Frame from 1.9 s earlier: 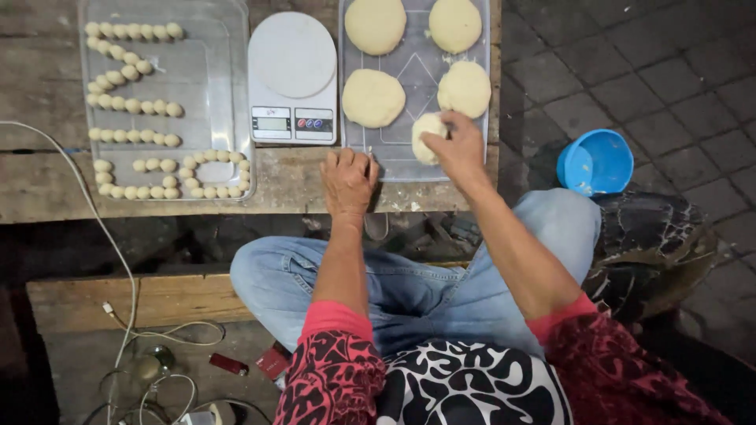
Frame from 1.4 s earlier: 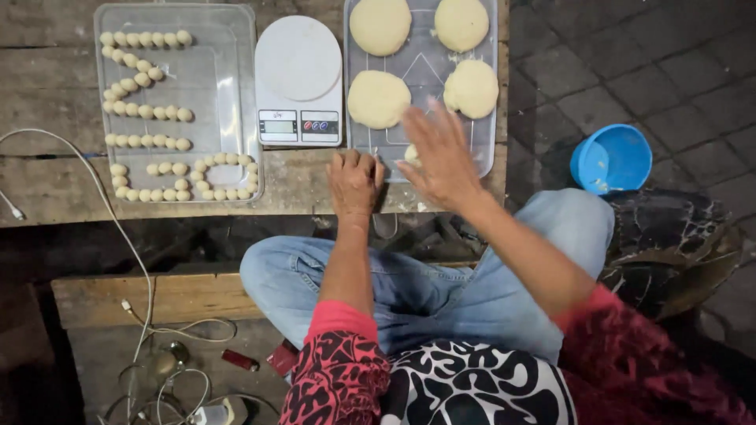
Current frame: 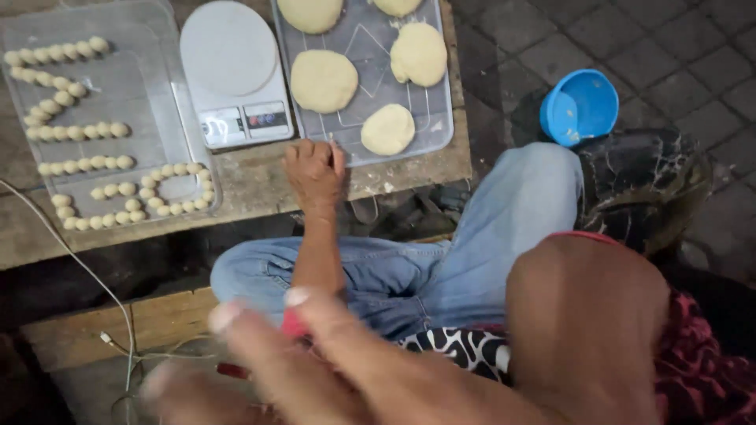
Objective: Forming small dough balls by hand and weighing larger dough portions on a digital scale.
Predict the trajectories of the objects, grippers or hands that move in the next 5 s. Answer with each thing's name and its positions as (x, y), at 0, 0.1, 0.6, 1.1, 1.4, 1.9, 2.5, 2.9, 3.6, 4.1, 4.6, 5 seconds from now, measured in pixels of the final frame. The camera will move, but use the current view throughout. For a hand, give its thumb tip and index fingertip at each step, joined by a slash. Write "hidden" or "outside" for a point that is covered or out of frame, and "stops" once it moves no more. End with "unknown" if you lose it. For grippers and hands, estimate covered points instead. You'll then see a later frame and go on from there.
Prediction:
small lump of dough: (387, 130) (387, 130) (380, 130) (384, 127) (402, 116) (392, 127) (381, 129) (376, 127) (367, 124) (364, 135) (360, 128) (356, 124)
left hand: (332, 144)/(328, 151) (335, 146)/(329, 151) (329, 147)/(322, 164) (328, 149)/(322, 163) (327, 148)/(322, 163) (326, 148)/(322, 164) (324, 148)/(320, 159) (313, 157)/(309, 167) (309, 158)/(303, 171) stops
right hand: (346, 373)/(317, 321) (298, 392)/(242, 369) (350, 174)/(357, 133) (367, 144)/(365, 111) (415, 103)/(410, 87) (388, 160)/(395, 113) (381, 134)/(397, 116) (339, 152)/(341, 107) (365, 136)/(368, 116) (359, 149)/(365, 113) (329, 136)/(341, 88) (352, 135)/(359, 117)

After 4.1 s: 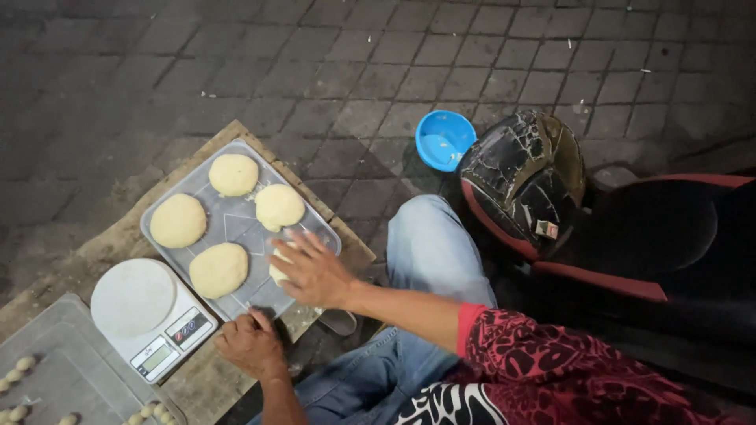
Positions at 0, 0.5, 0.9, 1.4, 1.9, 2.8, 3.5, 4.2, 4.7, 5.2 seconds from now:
small lump of dough: (282, 267) (281, 259) (280, 254) (296, 262) (300, 259) (306, 251) (310, 244) (306, 255) (299, 258) (299, 258)
small dough ball: hidden hidden hidden hidden hidden hidden hidden (316, 294) (224, 300) (126, 306)
left hand: (249, 309)/(252, 325) (247, 312)/(252, 325) (248, 308)/(253, 322) (258, 298)/(258, 311) (264, 299)/(266, 312) (313, 306)/(301, 307) (323, 272)/(322, 260) (337, 286)/(312, 275) (185, 286)/(159, 282) (162, 298)/(124, 294)
right hand: (281, 282)/(270, 254) (254, 286)/(241, 247) (279, 268)/(276, 251) (294, 270)/(276, 247) (266, 262)/(261, 232) (320, 281)/(318, 253) (334, 261)/(329, 248) (335, 262)/(330, 252) (348, 247)/(341, 235) (363, 259)/(356, 253)

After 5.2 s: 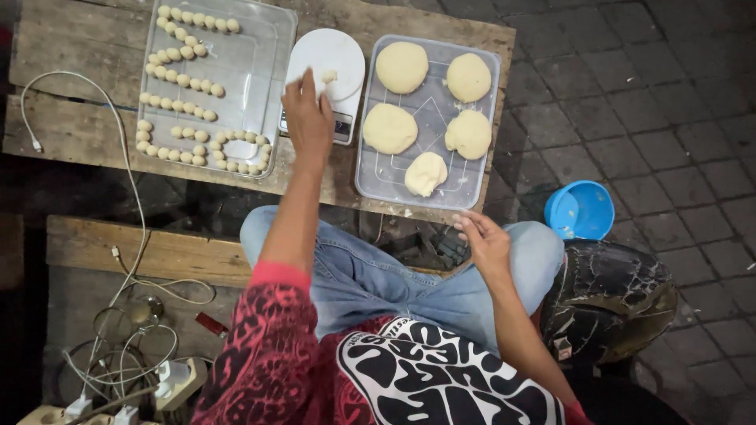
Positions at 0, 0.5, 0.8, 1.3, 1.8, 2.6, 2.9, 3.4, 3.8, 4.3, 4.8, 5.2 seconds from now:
small dough ball: (330, 77) (330, 77) (330, 77) (330, 77) (330, 77) (420, 209) (427, 247) (425, 247) hidden hidden hidden hidden
left hand: (322, 99)/(312, 69) (395, 208)/(398, 195) (416, 196)/(424, 184) (416, 191)/(421, 178) (379, 136)/(375, 132) (413, 210)/(413, 208) (421, 246)/(424, 236) (415, 236)/(420, 219) (399, 280)/(391, 213) (435, 248)/(452, 259) (407, 304)/(389, 266) (403, 243)/(426, 225)
right hand: (465, 222)/(462, 214) (424, 202)/(440, 189) (422, 195)/(427, 189) (426, 203)/(429, 196) (452, 189)/(443, 182) (426, 227)/(438, 203) (427, 246)/(430, 231) (426, 245)/(429, 234) (430, 252)/(445, 198) (417, 240)/(438, 200) (405, 282)/(409, 229) (412, 331)/(409, 257)

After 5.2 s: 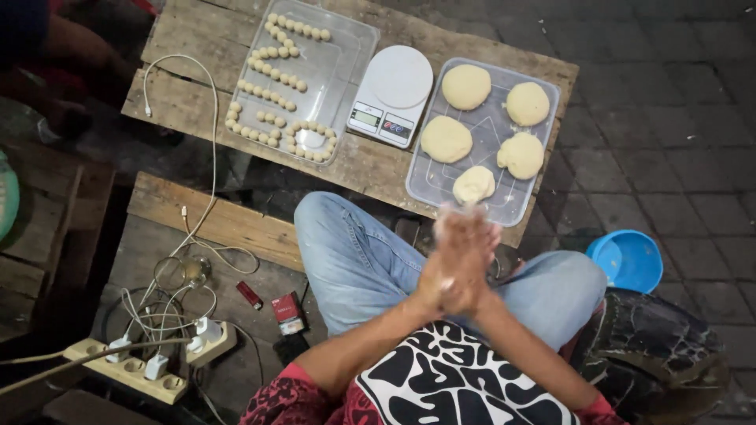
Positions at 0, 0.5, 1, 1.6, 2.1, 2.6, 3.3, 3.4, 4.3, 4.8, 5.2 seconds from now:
small dough ball: hidden hidden hidden hidden hidden hidden (328, 120) (306, 98) (309, 85) (302, 90) (302, 90)
left hand: (450, 223)/(474, 213) (452, 228)/(472, 239) (453, 242)/(473, 235) (449, 228)/(478, 204) (448, 221)/(457, 222) (456, 232)/(476, 252) (333, 121)/(333, 114) (315, 101)/(310, 88) (301, 86)/(308, 76) (393, 160)/(394, 148) (424, 205)/(424, 197)
right hand: (446, 291)/(459, 220) (451, 267)/(457, 222) (430, 295)/(438, 230) (441, 262)/(458, 200) (447, 236)/(445, 202) (457, 244)/(463, 177) (443, 241)/(445, 224) (436, 237)/(438, 218) (439, 235)/(439, 224) (465, 197)/(474, 188) (467, 201)/(484, 187)

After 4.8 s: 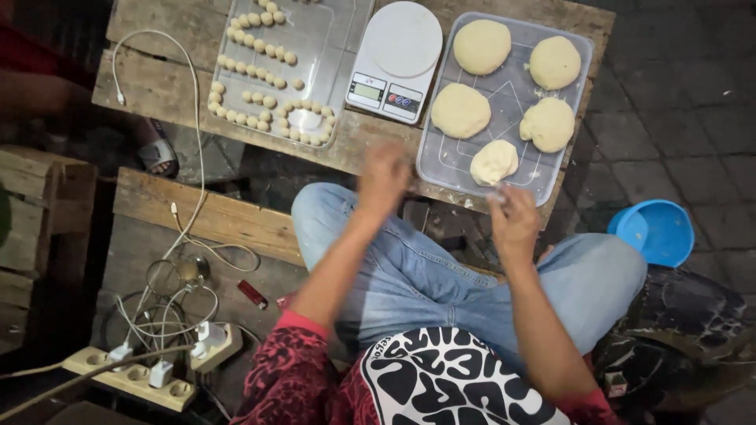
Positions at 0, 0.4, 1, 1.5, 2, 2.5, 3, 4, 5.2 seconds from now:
small lump of dough: (494, 163) (493, 177) (494, 177) (493, 180) (499, 170) (496, 173) (494, 172) stops
small rough piece of dough: hidden hidden hidden hidden (506, 196) (498, 213) (515, 207) (416, 57) (426, 60)
left hand: (405, 163)/(405, 150) (443, 207)/(441, 200) (443, 201)/(441, 199) (452, 206)/(451, 196) (485, 194)/(500, 181) (484, 186)/(496, 180) (503, 222)/(499, 193) (402, 59)/(405, 32) (437, 201)/(435, 198)
right hand: (487, 198)/(497, 187) (489, 200)/(508, 184) (470, 200)/(496, 189) (489, 204)/(496, 193) (491, 196)/(498, 188) (488, 210)/(496, 201) (530, 209)/(519, 194) (538, 208)/(545, 198) (478, 200)/(495, 195)

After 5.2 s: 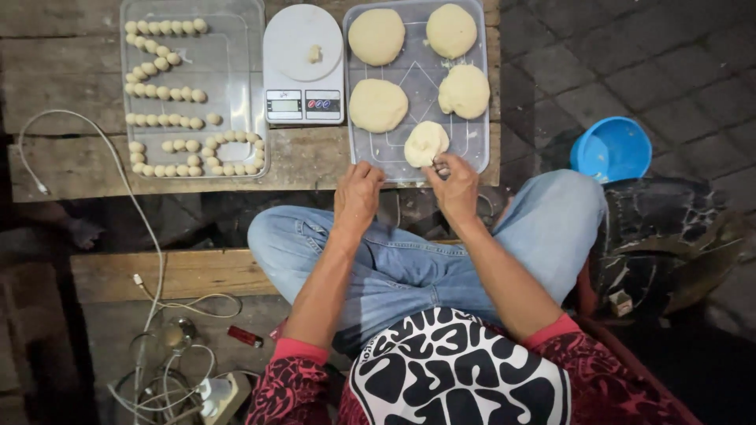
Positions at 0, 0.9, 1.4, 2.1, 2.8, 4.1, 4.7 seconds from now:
low wooden plank table: (261, 78) (261, 78) (261, 78) (261, 78) (256, 83) (274, 90) (270, 80)
left hand: (383, 184)/(380, 183) (426, 209)/(416, 195) (334, 97)/(325, 92) (270, 90)/(249, 78) (202, 175)/(222, 173) (264, 171)/(265, 191) (335, 60)/(320, 44)
right hand: (422, 171)/(436, 160) (440, 194)/(436, 177) (452, 191)/(452, 180) (490, 164)/(491, 157) (482, 139)/(485, 137) (509, 140)/(516, 134) (478, 193)/(476, 185)

